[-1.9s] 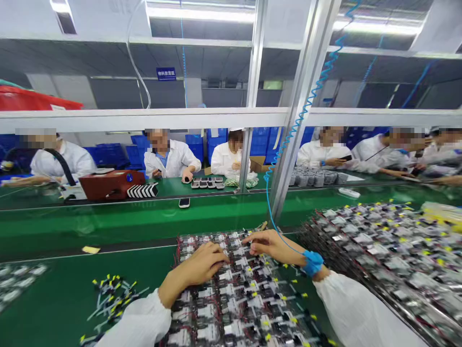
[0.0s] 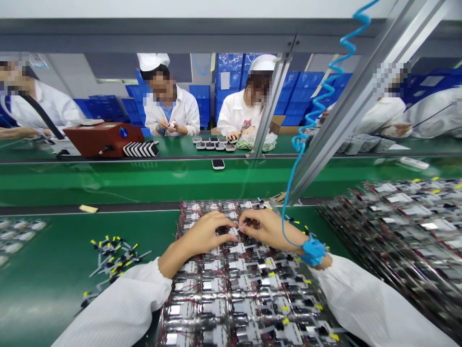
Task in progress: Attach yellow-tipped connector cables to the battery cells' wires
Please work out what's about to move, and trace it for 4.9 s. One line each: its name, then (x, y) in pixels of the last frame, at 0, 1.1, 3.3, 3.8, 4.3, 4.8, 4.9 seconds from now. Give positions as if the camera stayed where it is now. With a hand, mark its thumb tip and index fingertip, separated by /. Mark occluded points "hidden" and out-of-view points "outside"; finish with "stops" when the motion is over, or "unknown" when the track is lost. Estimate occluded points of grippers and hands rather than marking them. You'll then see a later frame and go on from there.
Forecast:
yellow-tipped connector cable: hidden hidden hidden (137, 256) (149, 219) (254, 215) (253, 215)
left hand: (238, 242)/(238, 231) (238, 240)/(239, 230) (194, 226)/(207, 214) (139, 255)/(142, 260) (155, 221)/(157, 222) (268, 216)/(251, 221) (265, 212)/(248, 219)
right hand: (240, 228)/(241, 231) (242, 227)/(242, 232) (276, 207)/(268, 205) (283, 203)/(276, 202) unknown

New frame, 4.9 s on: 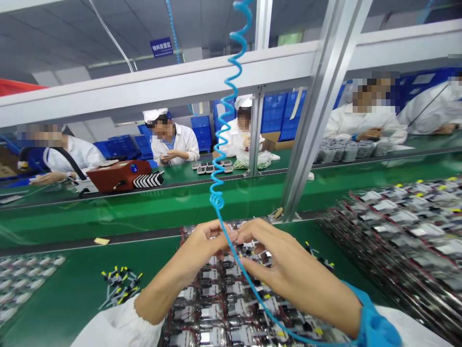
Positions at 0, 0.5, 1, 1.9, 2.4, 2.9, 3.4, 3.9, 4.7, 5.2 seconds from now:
yellow-tipped connector cable: (234, 237) (240, 242) (235, 243) (249, 236) (244, 239) (243, 240) (242, 241) (242, 242) (245, 231) hidden
left hand: (242, 233)/(233, 240) (235, 246)/(237, 233) (233, 237)/(233, 245) (217, 248)/(237, 249) (234, 249)/(235, 243) (234, 250)/(235, 243) (235, 250)/(234, 245) (235, 250)/(234, 244) (216, 245)/(225, 235) (140, 298)/(152, 288)
right hand: (242, 256)/(239, 249) (246, 246)/(242, 243) (237, 246)/(234, 242) (244, 238)/(244, 239) (241, 240)/(238, 243) (240, 243)/(238, 245) (239, 244)/(237, 247) (239, 244)/(238, 248) (252, 233)/(250, 227) unknown

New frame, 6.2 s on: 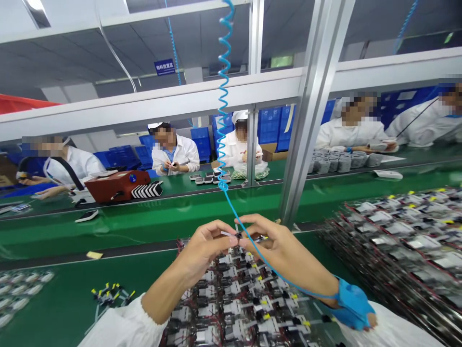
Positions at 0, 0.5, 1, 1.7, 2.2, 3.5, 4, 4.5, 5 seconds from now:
yellow-tipped connector cable: (238, 235) (253, 225) (249, 233) (237, 244) (235, 244) (234, 244) (264, 221) (293, 232) (243, 236)
left hand: (240, 240)/(233, 236) (218, 247)/(230, 251) (217, 251)/(230, 251) (227, 251)/(229, 241) (226, 253)/(226, 246) (225, 254)/(226, 249) (217, 251)/(221, 239) (194, 255)/(201, 257) (222, 252)/(223, 248)
right hand: (239, 238)/(234, 227) (251, 221)/(249, 225) (245, 234)/(243, 237) (236, 245)/(234, 247) (235, 247)/(232, 251) (233, 248)/(230, 252) (262, 222)/(260, 222) (294, 229)/(290, 232) (242, 242)/(240, 239)

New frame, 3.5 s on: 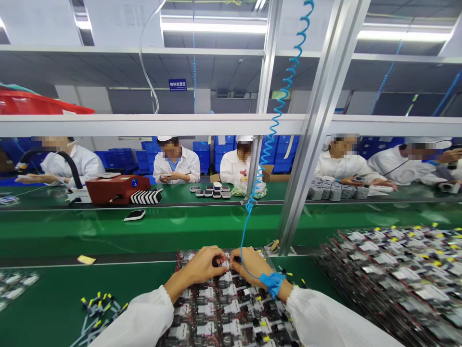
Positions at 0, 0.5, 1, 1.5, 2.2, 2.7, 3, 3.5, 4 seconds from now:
yellow-tipped connector cable: (235, 260) (266, 240) (293, 253) (244, 252) (237, 257) (236, 258) (236, 259) (238, 254) (274, 248)
left hand: (225, 269)/(226, 264) (219, 265)/(223, 253) (198, 267)/(204, 269) (223, 267)/(223, 264) (225, 268)/(228, 262) (228, 268)/(229, 260) (228, 268)/(228, 264) (228, 269)/(228, 262) (236, 263)/(238, 264)
right hand: (234, 264)/(230, 268) (264, 240)/(262, 240) (294, 250)/(289, 253) (244, 259)/(241, 255) (240, 262)/(237, 263) (231, 262)/(236, 261) (236, 261)/(234, 264) (240, 258)/(235, 253) (273, 245)/(270, 248)

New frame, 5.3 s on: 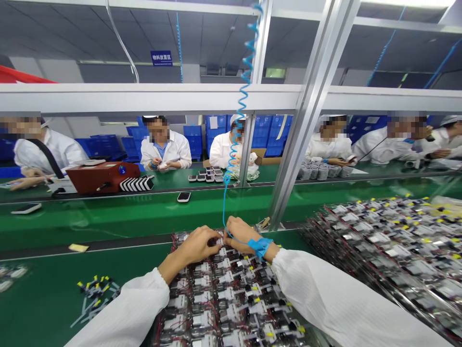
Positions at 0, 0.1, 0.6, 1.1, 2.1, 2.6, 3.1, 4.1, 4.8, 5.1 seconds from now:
yellow-tipped connector cable: hidden hidden hidden hidden (114, 295) (225, 225) (237, 224) (232, 224) (227, 229) (226, 229)
left hand: (220, 245)/(222, 242) (221, 246)/(223, 243) (220, 245)/(223, 240) (116, 290)/(126, 278) (116, 294)/(118, 289) (225, 227)/(226, 222) (210, 234)/(222, 235) (213, 235)/(221, 233) (219, 236)/(219, 233) (219, 237)/(219, 233)
right hand: (225, 240)/(227, 240) (226, 241)/(227, 242) (234, 233)/(232, 227) (286, 229)/(282, 229) (288, 234)/(285, 231) (218, 230)/(214, 222) (235, 227)/(234, 227) (226, 224)/(230, 226) (220, 228)/(224, 231) (221, 229)/(225, 231)

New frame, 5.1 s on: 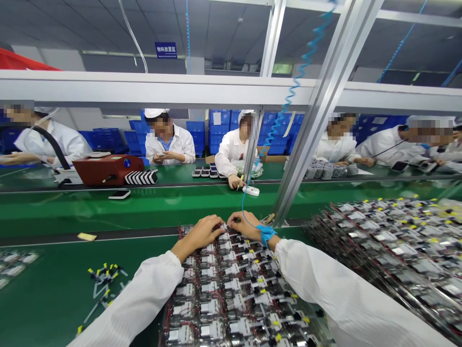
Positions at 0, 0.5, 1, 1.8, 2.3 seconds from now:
right hand: (226, 223)/(230, 225) (226, 223)/(230, 225) (226, 224)/(229, 226) (226, 224)/(230, 226) (243, 217)/(239, 208)

